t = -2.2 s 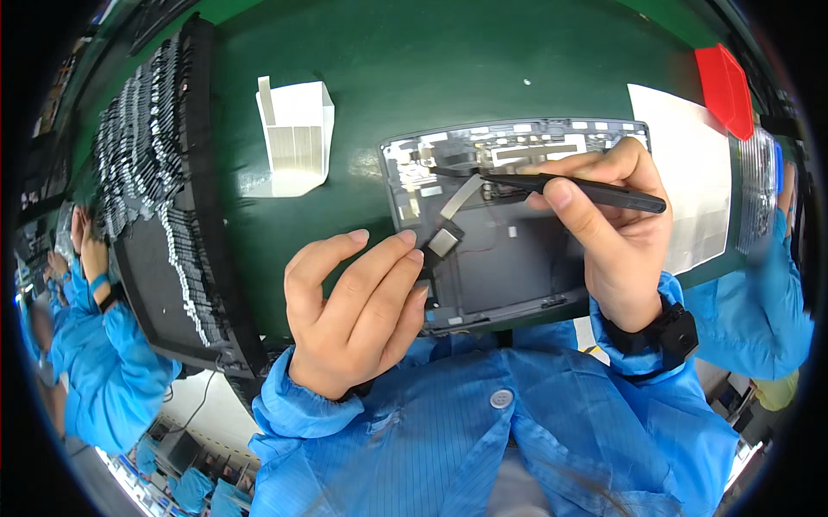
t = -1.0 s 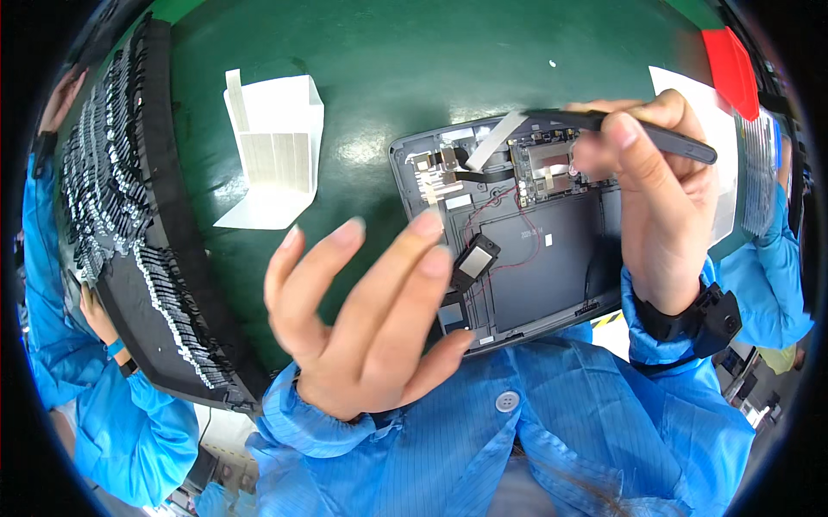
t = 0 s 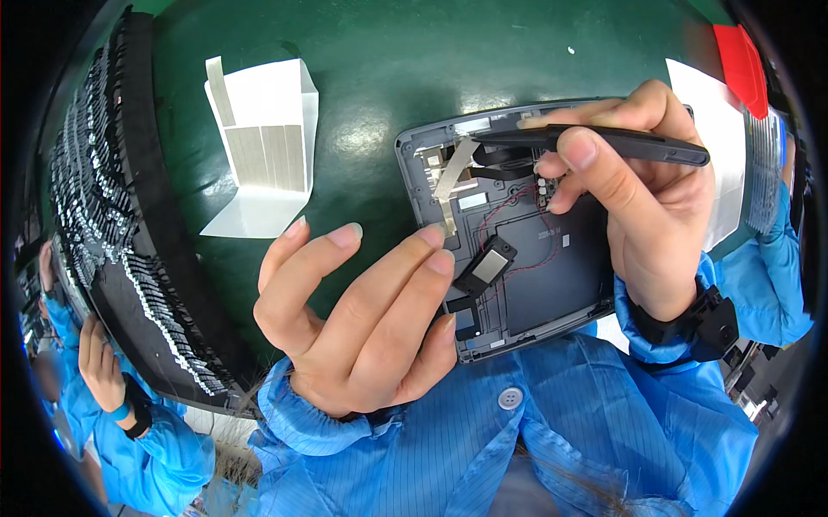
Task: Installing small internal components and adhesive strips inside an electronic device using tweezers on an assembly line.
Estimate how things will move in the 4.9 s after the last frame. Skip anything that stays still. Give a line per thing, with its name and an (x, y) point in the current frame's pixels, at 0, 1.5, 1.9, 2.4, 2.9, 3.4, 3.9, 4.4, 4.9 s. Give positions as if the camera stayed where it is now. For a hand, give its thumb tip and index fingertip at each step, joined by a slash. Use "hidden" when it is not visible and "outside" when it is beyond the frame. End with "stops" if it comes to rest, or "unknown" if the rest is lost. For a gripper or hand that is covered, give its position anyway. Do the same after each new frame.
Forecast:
black tweezers: (593, 141) (594, 131) (596, 143) (587, 140) (593, 142) (712, 182) (740, 272) (707, 164) (694, 125)
open gray tablet chassis: (533, 233) (533, 233) (533, 233) (533, 233) (533, 233) (533, 233) (533, 233) (589, 217) (570, 206)
silver adhesive strip: (454, 169) (461, 137) (461, 138) (450, 166) (455, 160) (444, 156) (434, 152) stops
left hand: (441, 314)/(425, 250) (490, 279)/(453, 173) (502, 287)/(460, 171) (463, 312)/(445, 242) (458, 297)/(440, 221) (495, 270)/(458, 149) (484, 333)/(479, 304) (548, 314)/(575, 267) (657, 122)/(657, 98)
right hand: (582, 144)/(603, 134) (554, 133)/(586, 117) (562, 144)/(590, 128) (546, 143)/(577, 125) (549, 145)/(584, 128) (714, 173)/(701, 141) (746, 261)/(734, 250) (677, 169)/(677, 144) (669, 112)/(663, 103)

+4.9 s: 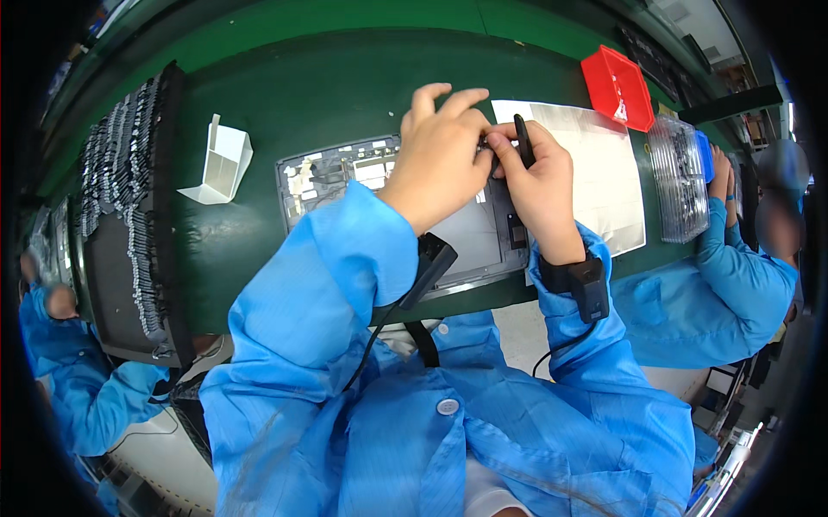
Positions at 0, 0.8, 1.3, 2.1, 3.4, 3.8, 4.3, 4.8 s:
black tweezers: (524, 142) (517, 148) (514, 140) (555, 151) (503, 207) (515, 180) (512, 120) (503, 109)
left hand: (484, 149)/(484, 132) (474, 147)/(476, 144) (477, 145)/(479, 146) (471, 145)/(471, 142) (448, 122)/(429, 111) (455, 134)/(428, 121) stops
right hand: (494, 139)/(493, 135) (500, 147)/(500, 134) (499, 143)/(509, 136) (517, 144)/(520, 130) (507, 195)/(494, 169) (509, 185)/(486, 150) (479, 148)/(502, 140) (486, 157)/(507, 134)

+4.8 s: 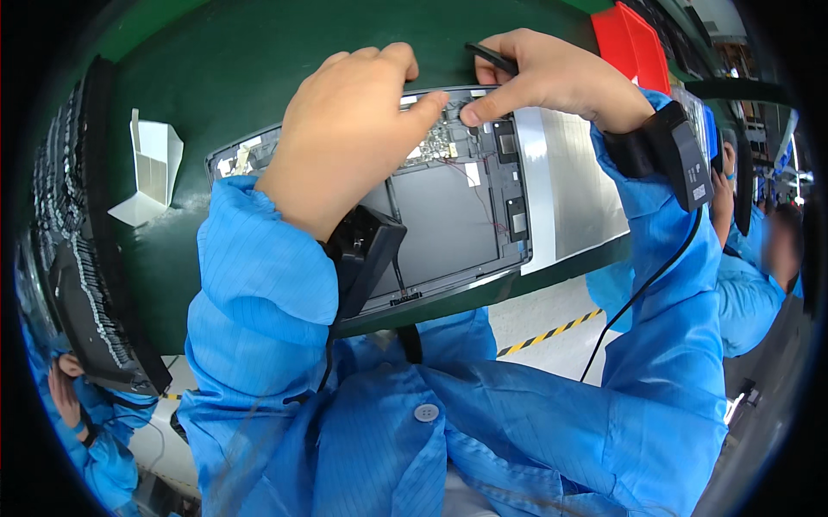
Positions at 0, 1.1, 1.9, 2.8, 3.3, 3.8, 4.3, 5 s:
black tweezers: (498, 61) (545, 93) (533, 122) (533, 151) (484, 192) (496, 193) (517, 177) hidden
open gray tablet chassis: (386, 200) (420, 172) (441, 161) (450, 145) (450, 145) (450, 145) (450, 145) (382, 228)
left hand: (441, 98)/(403, 75) (424, 238)/(424, 167) (405, 231)/(406, 147) unknown
right hand: (475, 121)/(502, 91) (556, 112)/(541, 111) (542, 123)/(527, 116) (530, 168)/(540, 139) (470, 215)/(500, 188) (484, 212)/(510, 185) (507, 196)/(531, 172) (584, 165)/(579, 181)

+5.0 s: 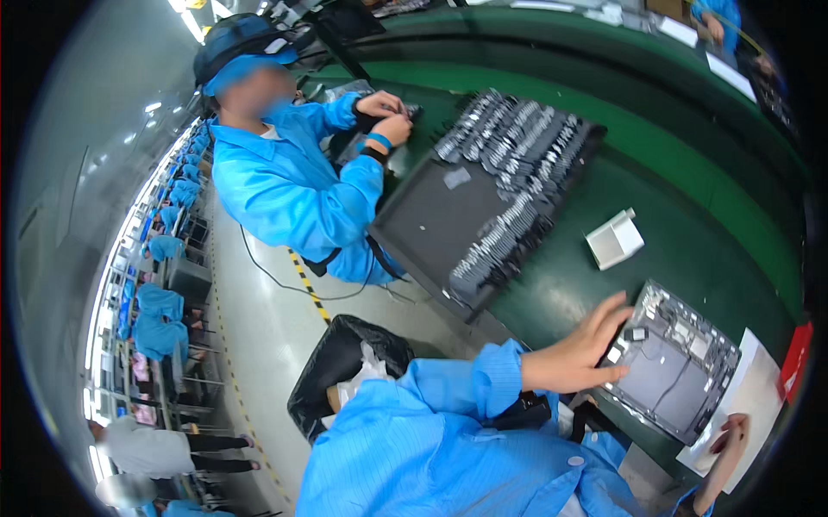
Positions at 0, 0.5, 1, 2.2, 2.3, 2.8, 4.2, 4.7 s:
open gray tablet chassis: (670, 362) (682, 343) (749, 271) hidden hidden hidden hidden hidden
left hand: (622, 372)/(634, 310) (633, 358)/(645, 302) (610, 354)/(625, 299) (584, 355)/(605, 336) (576, 344)/(590, 329) (574, 337)/(585, 325) (592, 348)/(598, 295) (572, 344)/(595, 306)
right hand: (737, 416)/(728, 426) (718, 396)/(717, 398) (785, 336)/(785, 323) unknown

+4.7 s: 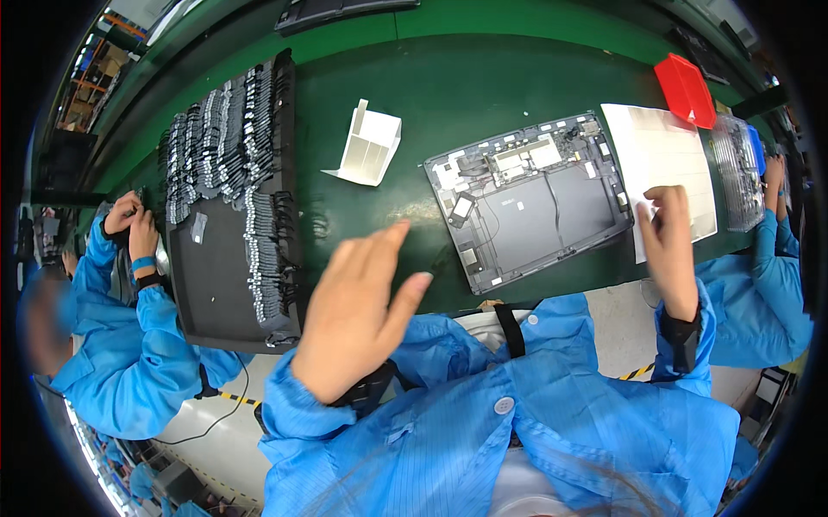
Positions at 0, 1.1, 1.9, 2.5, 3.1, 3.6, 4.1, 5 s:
black tweezers: hidden (510, 186) (520, 198) (491, 63) (461, 205) (446, 152) (456, 152) (472, 197)
left hand: (417, 279)/(403, 221) (436, 223)/(443, 186) (446, 220)/(443, 167) (332, 136)/(324, 111) (322, 141)/(319, 121) (403, 215)/(401, 195) (411, 236)/(411, 219) (443, 241)/(435, 238)
right hand: (641, 203)/(649, 204) (511, 184)/(469, 156) (522, 198)/(479, 169) (496, 25)/(447, 61) (480, 188)/(444, 165) (442, 168)/(437, 157) (447, 165)/(444, 155) (483, 197)/(468, 181)

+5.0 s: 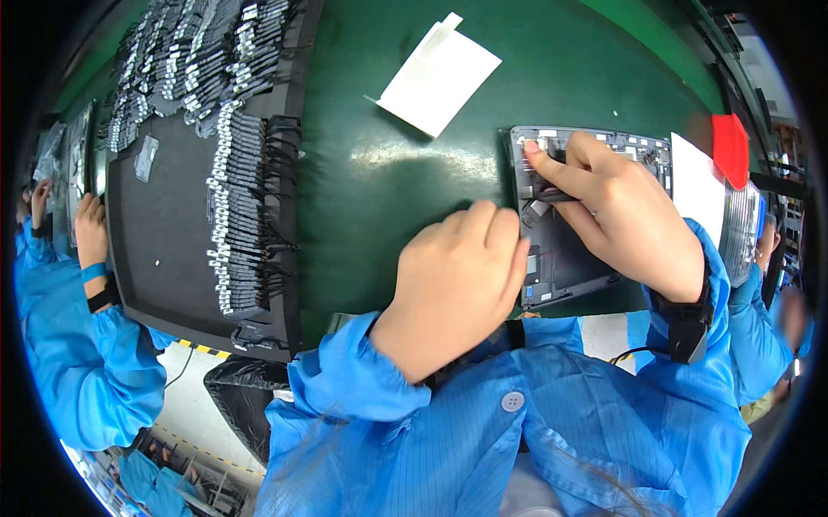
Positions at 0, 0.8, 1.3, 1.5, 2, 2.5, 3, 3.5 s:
black tweezers: (554, 195) (567, 26) (574, 34) (570, 37) (567, 36) (580, 33) (648, 100) (624, 120)
silver adhesive strip: hidden (463, 36) (475, 47) (474, 44) (475, 46) (486, 44) (583, 142) (569, 175)
folded white backing sheet with strips: (437, 79) (463, 90) (466, 101) (467, 99) (467, 102) (458, 95) (451, 90) (451, 90)
left hand: (516, 243)/(507, 238) (453, 34)/(444, 10) (460, 42)/(455, 32) (459, 40)/(453, 34) (459, 38)/(457, 33) (450, 23)/(450, 24) (509, 206)/(554, 213) (527, 198)/(559, 184)
right hand: (566, 200)/(555, 174) (544, 28)/(545, 11) (554, 30)/(553, 19) (553, 35)/(550, 23) (547, 35)/(546, 22) (564, 30)/(559, 17) (656, 99)/(630, 74) (627, 118)/(602, 105)

